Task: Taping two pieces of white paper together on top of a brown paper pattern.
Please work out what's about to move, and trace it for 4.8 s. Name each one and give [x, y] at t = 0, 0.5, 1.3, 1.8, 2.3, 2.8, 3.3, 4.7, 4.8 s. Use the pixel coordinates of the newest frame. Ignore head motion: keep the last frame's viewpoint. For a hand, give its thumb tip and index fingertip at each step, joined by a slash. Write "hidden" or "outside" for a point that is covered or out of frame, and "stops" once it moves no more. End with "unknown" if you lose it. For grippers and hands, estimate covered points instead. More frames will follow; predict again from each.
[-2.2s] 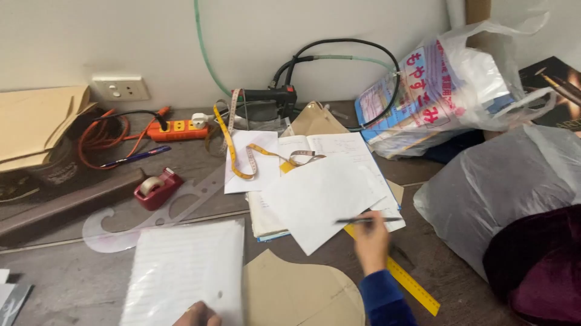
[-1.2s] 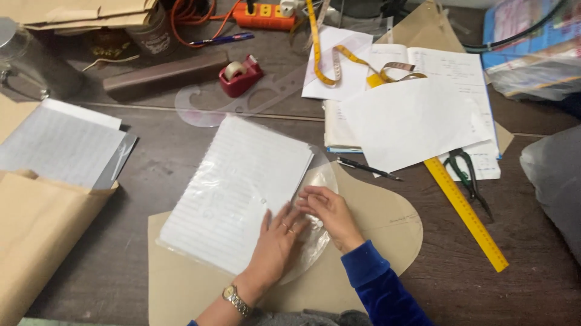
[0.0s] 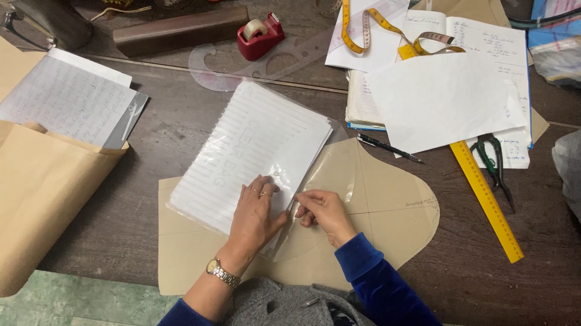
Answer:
clear plastic folder with papers: [251, 160] [253, 160] [253, 161] [253, 162] [252, 162] [256, 161] [257, 162] [266, 156] [263, 161]
left hand: [286, 215]/[278, 191] [277, 212]/[280, 204] [279, 208]/[280, 197] [276, 202]/[275, 202] [276, 205]/[275, 203] [287, 204]/[278, 206] [287, 208]/[279, 207] [283, 206]/[283, 201] [282, 205]/[282, 205]

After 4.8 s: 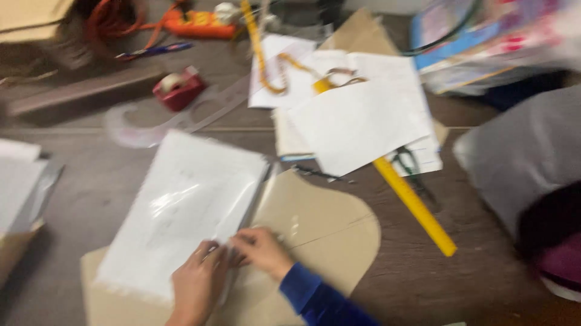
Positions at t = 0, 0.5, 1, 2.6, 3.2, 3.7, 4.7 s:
clear plastic folder with papers: [186, 218] [131, 238] [155, 216] [30, 232] outside stops
rectangular white paper sheet: hidden [194, 220] [207, 228] [353, 199] [383, 199] [348, 200] [237, 212]
brown paper sleeve pattern: [250, 276] [250, 276] [250, 276] [250, 276] [241, 282] [155, 275] outside
left hand: [225, 253]/[225, 253] [216, 258]/[219, 249] [132, 220]/[113, 211] [47, 271]/[28, 253] [162, 251]/[150, 252] [33, 276]/[44, 274] [208, 246]/[206, 216]
right hand: [231, 241]/[231, 246] [225, 238]/[237, 247] [230, 242]/[228, 246] [379, 206]/[373, 207] [400, 221]/[395, 211] [372, 220]/[369, 210] [259, 193]/[270, 187]

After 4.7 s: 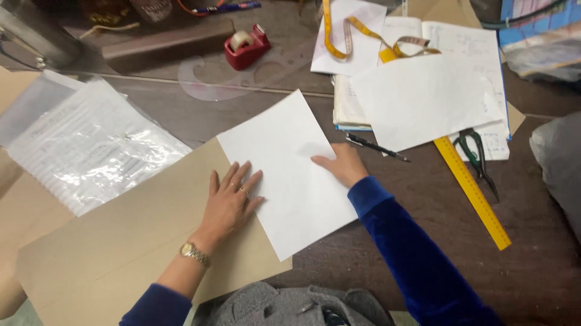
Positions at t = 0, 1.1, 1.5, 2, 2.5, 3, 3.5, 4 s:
rectangular white paper sheet: [289, 174] [276, 176] [271, 183] [260, 185] [263, 192] [265, 190] stops
brown paper sleeve pattern: [145, 249] [148, 236] stops
left hand: [260, 201]/[260, 173] [293, 207]/[289, 183] [292, 206]/[289, 182] [284, 210]/[280, 187] [271, 214]/[261, 186] [269, 209]/[262, 184] stops
right hand: [312, 159]/[321, 156] [335, 189]/[331, 186] [326, 196]/[320, 189] [320, 193]/[324, 204] [322, 193]/[336, 210] [324, 191]/[333, 207] stops

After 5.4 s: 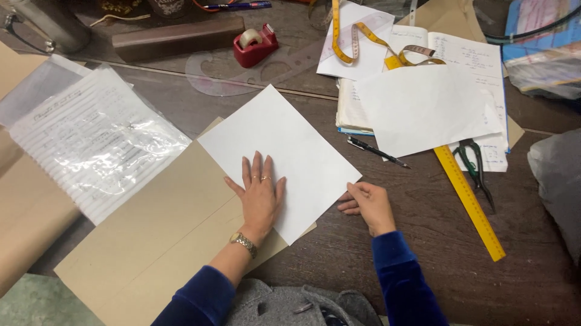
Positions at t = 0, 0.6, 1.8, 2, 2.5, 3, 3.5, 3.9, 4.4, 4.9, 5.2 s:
black pen: [377, 151] [377, 151] [477, 204] [474, 197] [482, 221] [482, 221] [479, 206] [492, 176] [519, 213] stops
rectangular white paper sheet: [279, 163] [277, 149] [276, 148] [272, 151] [269, 154] [263, 147] stops
white paper sheet with tapered edge: [425, 109] [425, 109] [425, 109] [425, 109] [424, 107] [379, 166] [379, 168] [379, 168] [374, 174] [402, 184] [398, 189]
left hand: [283, 180]/[269, 160] [311, 211]/[309, 212] [307, 207]/[298, 212] [304, 209]/[292, 214] [301, 210]/[291, 209] [302, 207]/[294, 211] [297, 210]/[292, 210] [299, 215]/[295, 208] [311, 218]/[301, 207] stops
right hand: [349, 185]/[345, 193] [354, 177]/[348, 189] [470, 221]/[477, 214] [465, 205]/[472, 199] [423, 149]/[417, 144] [415, 207]/[411, 205] [465, 215]/[473, 206] [478, 178]/[484, 173] [467, 168]/[463, 166] [498, 210]/[495, 204] [481, 225]/[473, 222]

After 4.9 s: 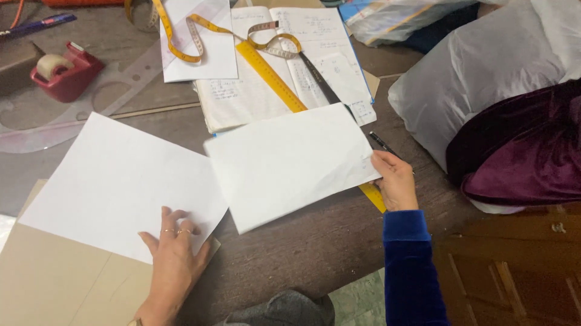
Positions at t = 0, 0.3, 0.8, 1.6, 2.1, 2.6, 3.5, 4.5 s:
rectangular white paper sheet: [123, 187] [123, 187] [123, 187] [140, 189] [136, 185] [155, 195] [154, 203] [157, 200]
white paper sheet with tapered edge: [290, 167] [291, 171] [292, 171] [313, 210] [311, 205] [316, 205] [320, 194] [321, 192]
left hand: [211, 242]/[197, 235] [211, 244]/[196, 235] [215, 241]/[198, 234] [222, 224]/[222, 203] [218, 226]/[218, 205] [229, 192]/[228, 182] [246, 225]/[245, 194] [252, 232]/[249, 196]
right hand: [373, 159]/[370, 153] [366, 175]/[361, 175] [355, 171]/[355, 170] [367, 245]/[364, 233] [367, 239]/[364, 228] [370, 236]/[367, 226] [373, 213]/[368, 207] [372, 209]/[366, 202]

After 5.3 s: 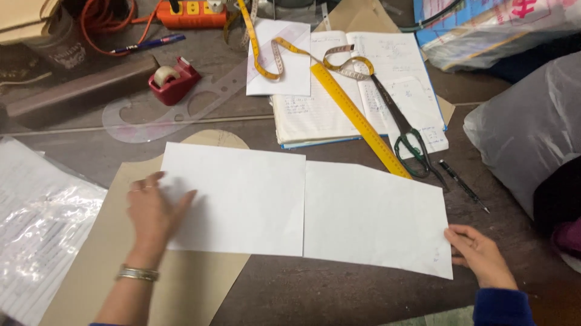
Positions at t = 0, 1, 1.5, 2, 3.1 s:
rectangular white paper sheet: [233, 200] [261, 167] stops
white paper sheet with tapered edge: [376, 217] [389, 249] [382, 251] [366, 263] [366, 255]
left hand: [197, 195]/[167, 175] [217, 138]/[207, 130] [302, 241]/[301, 215] [287, 257]/[296, 227] [302, 262]/[311, 235]
right hand: [446, 232]/[444, 231] [452, 284]/[454, 287] [454, 267]/[462, 279] [377, 213]/[385, 202] [376, 216]/[391, 224]

